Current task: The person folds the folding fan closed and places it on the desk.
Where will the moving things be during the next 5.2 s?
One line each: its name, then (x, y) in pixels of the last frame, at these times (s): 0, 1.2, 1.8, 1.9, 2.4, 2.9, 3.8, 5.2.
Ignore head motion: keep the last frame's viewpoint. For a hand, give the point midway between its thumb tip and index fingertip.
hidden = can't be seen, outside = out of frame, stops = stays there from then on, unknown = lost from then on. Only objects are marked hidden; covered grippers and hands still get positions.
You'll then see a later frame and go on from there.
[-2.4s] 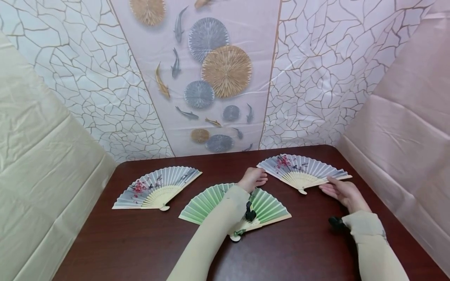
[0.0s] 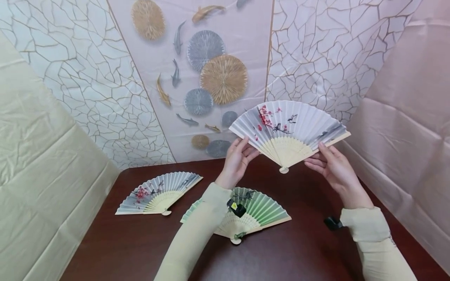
grey folding fan with red blossoms: (288, 133) (251, 140) (246, 144) (246, 145) (247, 151) (246, 156) (242, 163) (242, 170)
left hand: (253, 136) (210, 152) (209, 156) (210, 157) (213, 160) (213, 163) (214, 167) (220, 170)
right hand: (318, 144) (289, 153) (283, 156) (282, 157) (282, 160) (278, 162) (271, 164) (267, 174)

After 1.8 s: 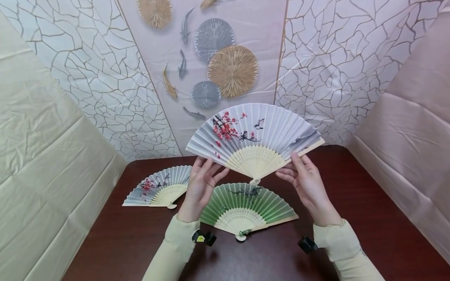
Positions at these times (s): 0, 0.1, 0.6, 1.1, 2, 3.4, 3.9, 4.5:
grey folding fan with red blossoms: (255, 140) (254, 142) (255, 148) (254, 153) (249, 160) (250, 168) (246, 172) (245, 176)
left hand: (215, 153) (216, 153) (219, 156) (220, 160) (221, 164) (226, 167) (225, 170) (227, 171)
right hand: (294, 154) (293, 156) (292, 158) (288, 161) (280, 163) (276, 173) (273, 177) (268, 179)

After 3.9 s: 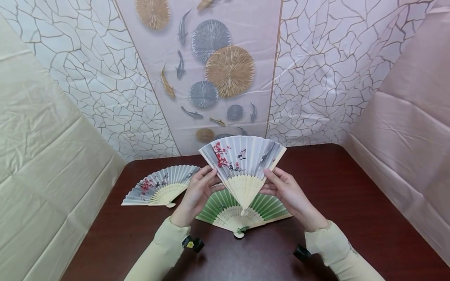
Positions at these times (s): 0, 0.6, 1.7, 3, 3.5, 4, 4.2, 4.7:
grey folding fan with red blossoms: (243, 169) (242, 174) (241, 178) (236, 182) (236, 184) stops
left hand: (223, 168) (224, 169) (228, 173) (226, 176) (229, 176) stops
right hand: (269, 174) (265, 176) (257, 179) (247, 184) stops

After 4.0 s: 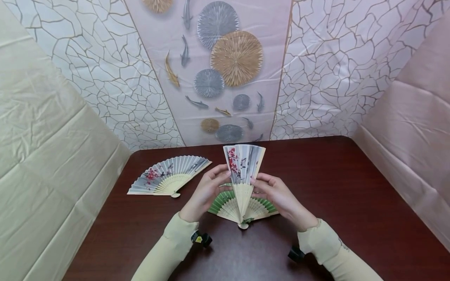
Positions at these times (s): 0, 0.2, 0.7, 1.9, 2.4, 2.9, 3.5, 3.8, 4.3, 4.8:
left hand: (236, 169) (236, 169) (237, 170) (240, 170) (241, 172) (242, 172) stops
right hand: (253, 179) (252, 179) (254, 180) (253, 180) (250, 181) (250, 181) (249, 181) (251, 182) (250, 183) (247, 190)

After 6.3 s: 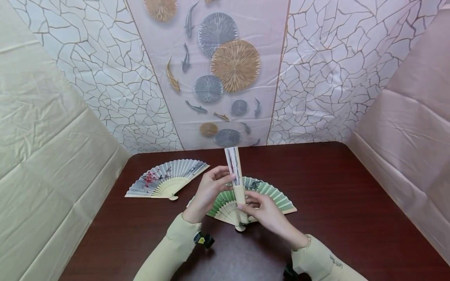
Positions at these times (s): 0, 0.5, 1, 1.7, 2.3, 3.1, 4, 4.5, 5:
grey folding fan with red blossoms: (238, 182) (237, 181) (237, 177) (254, 164) (277, 147) (288, 143) (293, 157) (293, 167) (292, 171)
left hand: (239, 172) (235, 170) (233, 166) (250, 152) (272, 136) (283, 133) (286, 148) (290, 159) (289, 163)
right hand: (243, 198) (246, 201) (249, 200) (264, 188) (289, 170) (302, 162) (308, 171) (308, 179) (308, 184)

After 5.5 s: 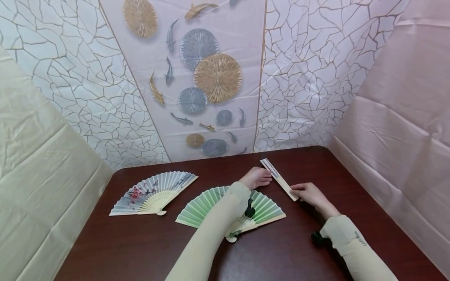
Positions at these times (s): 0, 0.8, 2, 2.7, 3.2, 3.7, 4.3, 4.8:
green folding fan: (242, 215) (242, 215) (242, 215) (227, 206) (228, 206) (227, 203) (224, 198) (223, 194)
left hand: (275, 172) (268, 170) (211, 191) (205, 215) (210, 218) (210, 213) (212, 210) (213, 209)
right hand: (294, 190) (295, 187) (282, 198) (275, 219) (267, 222) (259, 214) (251, 206) (250, 201)

